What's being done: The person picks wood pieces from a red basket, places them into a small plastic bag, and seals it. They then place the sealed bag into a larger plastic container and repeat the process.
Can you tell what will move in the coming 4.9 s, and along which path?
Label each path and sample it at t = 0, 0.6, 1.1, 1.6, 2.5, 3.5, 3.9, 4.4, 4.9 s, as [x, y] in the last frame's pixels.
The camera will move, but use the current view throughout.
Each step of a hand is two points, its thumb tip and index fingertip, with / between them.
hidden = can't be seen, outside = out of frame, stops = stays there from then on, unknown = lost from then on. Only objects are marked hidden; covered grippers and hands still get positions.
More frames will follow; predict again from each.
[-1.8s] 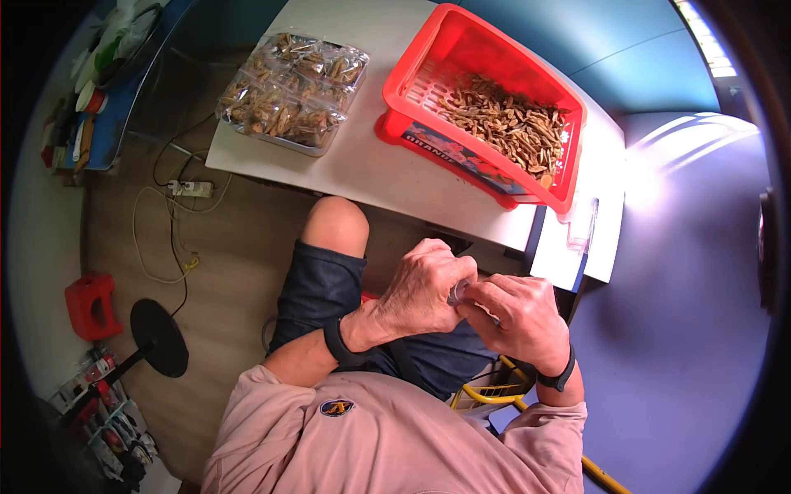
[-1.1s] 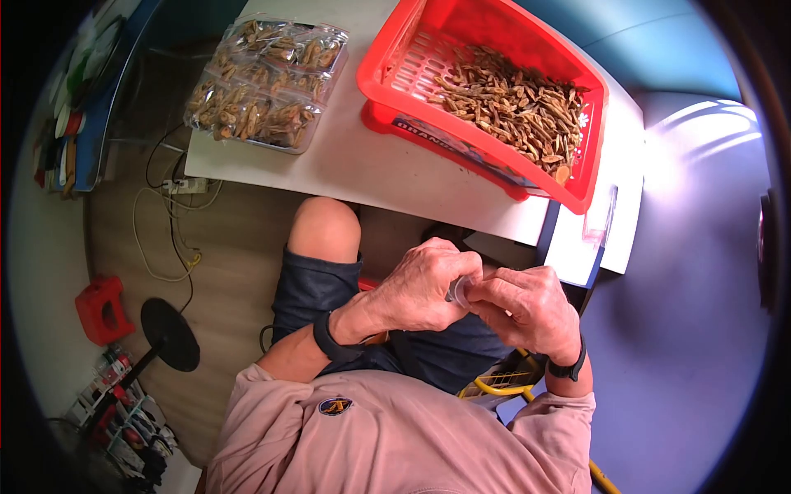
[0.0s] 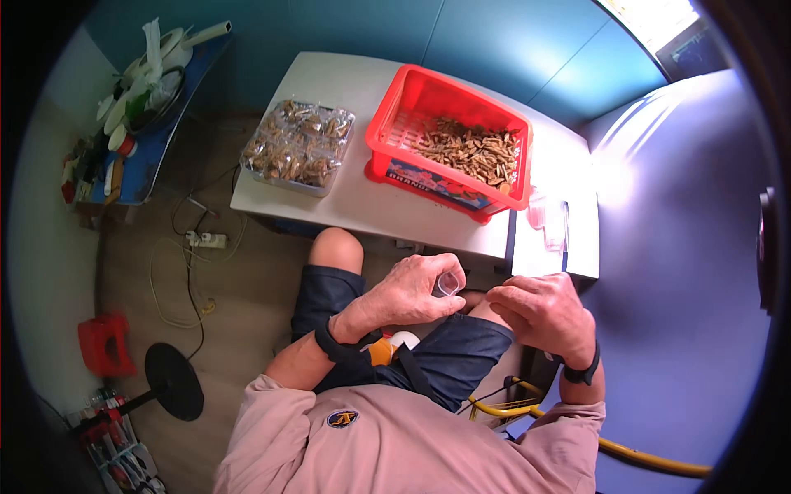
small clear zip bag: [446, 285] [513, 227] [483, 169] [442, 133] [439, 142] [438, 144] [437, 140] stops
left hand: [459, 303]/[455, 284] [515, 240]/[513, 224] [491, 180]/[493, 157] [453, 143]/[451, 124] [451, 151]/[449, 135] [457, 152]/[447, 138] [452, 148]/[445, 137] stops
right hand: [500, 307]/[496, 301] [535, 167]/[531, 159] [498, 145]/[499, 142] [499, 150]/[498, 145] [474, 133]/[472, 120] [448, 130]/[446, 123] [501, 116]/[499, 106] [513, 148]/[506, 142] [507, 146]/[509, 146]

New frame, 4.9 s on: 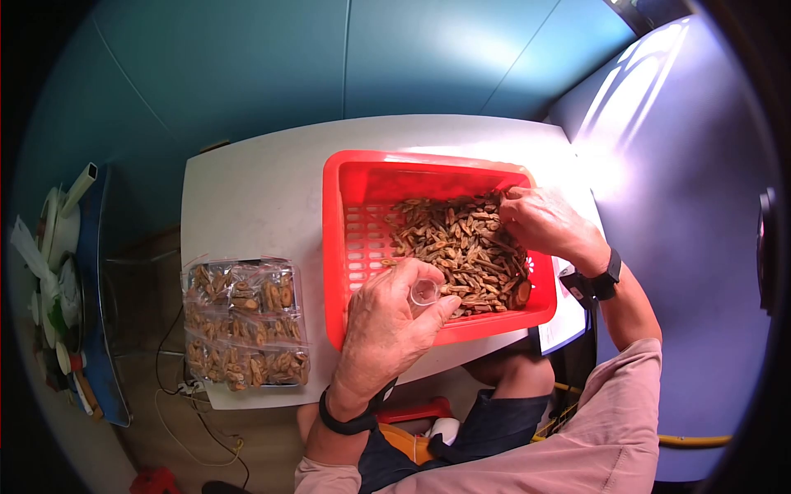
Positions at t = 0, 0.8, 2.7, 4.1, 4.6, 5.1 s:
right hand: [510, 223]/[512, 222] [519, 233]/[507, 229] [505, 241]/[499, 235] [503, 233]/[499, 225] [507, 221]/[495, 212] [508, 227]/[495, 220]

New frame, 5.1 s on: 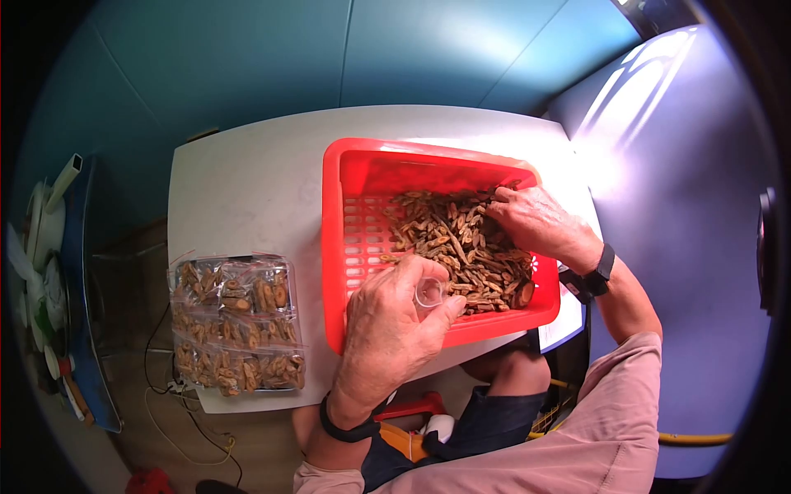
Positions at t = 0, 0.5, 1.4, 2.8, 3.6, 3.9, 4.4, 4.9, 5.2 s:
small brown wood piece: hidden [501, 242] [451, 293] hidden hidden hidden hidden hidden hidden
left hand: [454, 300]/[437, 278] [457, 303]/[441, 280] [467, 305]/[444, 285] [461, 315]/[450, 292] [465, 311]/[443, 294] [463, 312]/[446, 289] stops
right hand: [511, 223]/[499, 216] [509, 247]/[509, 234] [474, 293]/[470, 278] [516, 213]/[514, 209] [451, 310]/[453, 295] [466, 294]/[460, 281] [517, 207]/[508, 200] [504, 211]/[497, 206] [504, 207]/[505, 200]

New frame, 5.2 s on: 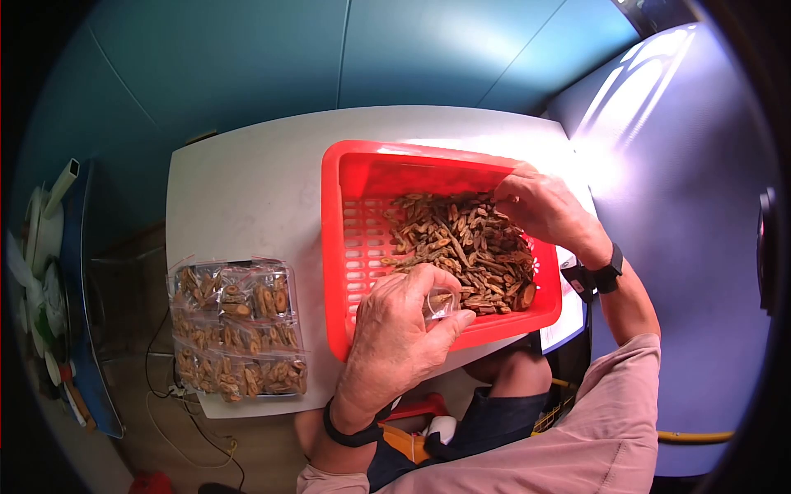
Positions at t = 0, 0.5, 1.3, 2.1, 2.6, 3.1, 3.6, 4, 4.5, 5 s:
small clear zip bag: [440, 305] [443, 307] [440, 307] [472, 312] [545, 436] [529, 491] [523, 489] [512, 483] [497, 484] [498, 493]
small brown wood piece: hidden [479, 290] [445, 302] hidden hidden hidden hidden hidden hidden hidden
left hand: [466, 316]/[449, 291] [469, 315]/[454, 288] [463, 316]/[449, 287] [483, 341]/[477, 279] [544, 444]/[546, 431] outside/[520, 492] [525, 489]/[521, 481] [515, 488]/[510, 479] [501, 484]/[499, 482] [502, 487]/[501, 483]
right hand: [505, 209]/[507, 201] [488, 294]/[490, 277] [457, 316]/[458, 300] [501, 321]/[508, 311] [565, 425]/[569, 421] [544, 488]/[536, 477] [536, 482]/[536, 475] [522, 477]/[521, 473] [508, 481]/[503, 477] [510, 484]/[508, 480]

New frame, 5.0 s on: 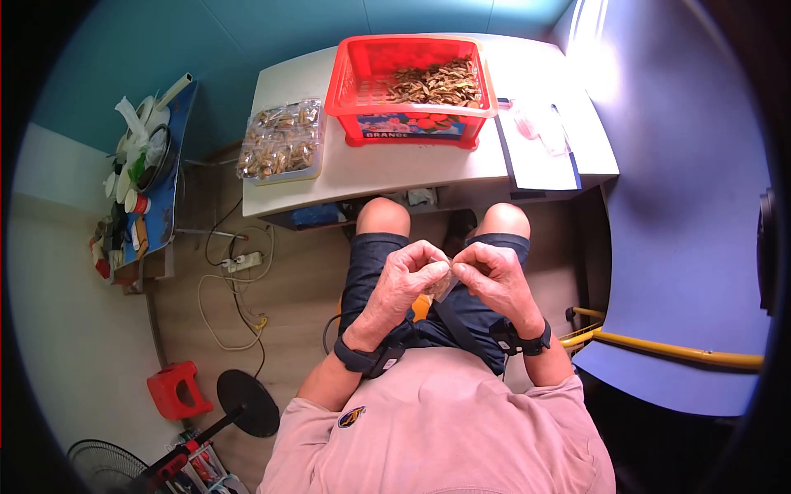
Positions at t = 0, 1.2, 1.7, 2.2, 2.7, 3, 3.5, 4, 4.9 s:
small clear zip bag: [442, 283] [461, 294] [469, 301] [466, 312] [464, 309] [458, 305] [441, 296] [335, 239] [260, 137]
left hand: [444, 266]/[447, 266] [459, 281]/[457, 280] [466, 291]/[466, 289] [459, 303]/[462, 297] [457, 304]/[452, 303] [453, 299]/[447, 298] [433, 289]/[434, 290] [327, 230]/[328, 232] [257, 130]/[259, 134]
right hand: [453, 266]/[455, 267] [471, 288]/[471, 279] [481, 291]/[482, 286] [477, 305]/[480, 299] [473, 301]/[473, 297] [467, 297]/[467, 294] [448, 286]/[451, 284] [436, 241]/[432, 235] [437, 191]/[435, 186]

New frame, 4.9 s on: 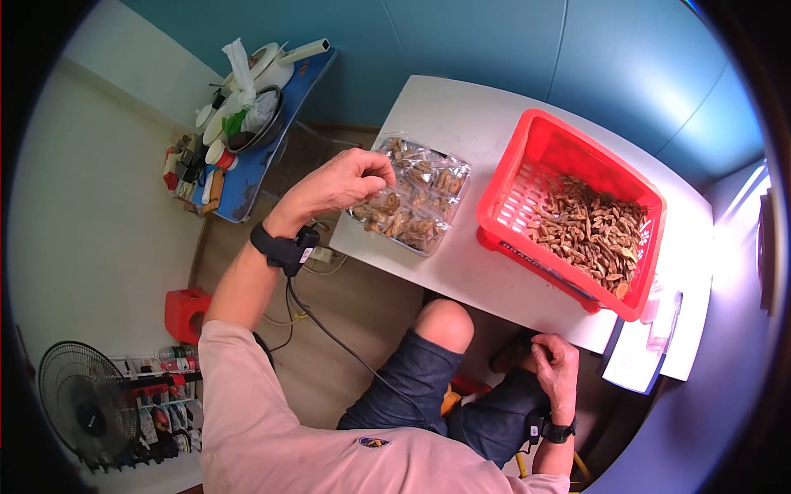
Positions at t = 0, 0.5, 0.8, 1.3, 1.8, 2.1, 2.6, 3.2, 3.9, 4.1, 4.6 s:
small clear zip bag: [384, 201] [390, 213] [390, 214] stops
left hand: [384, 187]/[384, 191] [397, 201]/[398, 203] [400, 200]/[399, 197] [399, 203]/[402, 187] [391, 200]/[399, 187] [394, 198]/[399, 189] [421, 336]/[428, 328] [453, 363]/[458, 359] [481, 369]/[486, 366] [481, 370]/[486, 366] [486, 377]/[491, 372]

